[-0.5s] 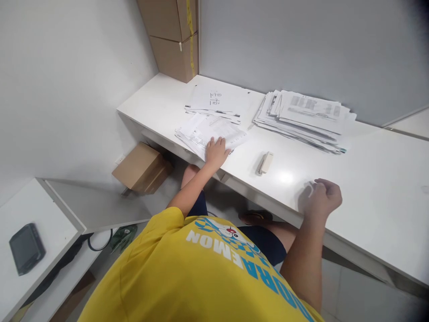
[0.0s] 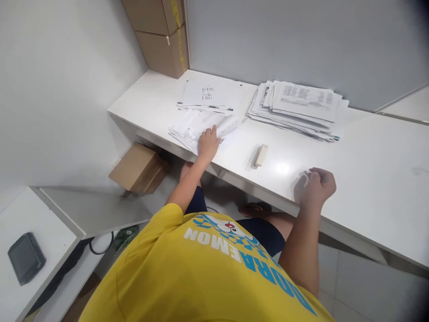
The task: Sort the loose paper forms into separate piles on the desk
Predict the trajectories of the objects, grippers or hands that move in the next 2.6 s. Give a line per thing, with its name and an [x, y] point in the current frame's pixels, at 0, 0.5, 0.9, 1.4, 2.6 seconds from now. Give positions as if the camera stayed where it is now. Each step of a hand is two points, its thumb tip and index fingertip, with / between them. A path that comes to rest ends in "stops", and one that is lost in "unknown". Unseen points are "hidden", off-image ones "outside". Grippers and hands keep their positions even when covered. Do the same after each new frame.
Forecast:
printed paper form with lines of text: [217, 125] [248, 141] [305, 179] [316, 192] [281, 188]
left hand: [220, 137]/[216, 126] [226, 155]/[232, 143] [267, 182]/[288, 178] [275, 179]/[304, 175] [258, 177]/[251, 164]
right hand: [314, 175]/[310, 170] [263, 180]/[264, 164] [302, 190]/[299, 175] [351, 209]/[355, 192] [312, 196]/[318, 186]

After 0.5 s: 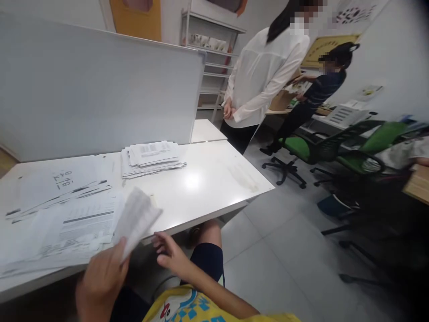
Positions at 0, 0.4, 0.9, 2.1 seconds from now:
printed paper form with lines of text: [136, 220] [188, 221] [200, 223] [189, 233]
left hand: [124, 250]/[119, 237] [172, 244]/[177, 234] [179, 231]/[186, 218] [167, 243]/[158, 231]
right hand: [164, 253]/[160, 230] [189, 235]/[185, 219] [216, 222]/[212, 207] [204, 222]/[203, 211]

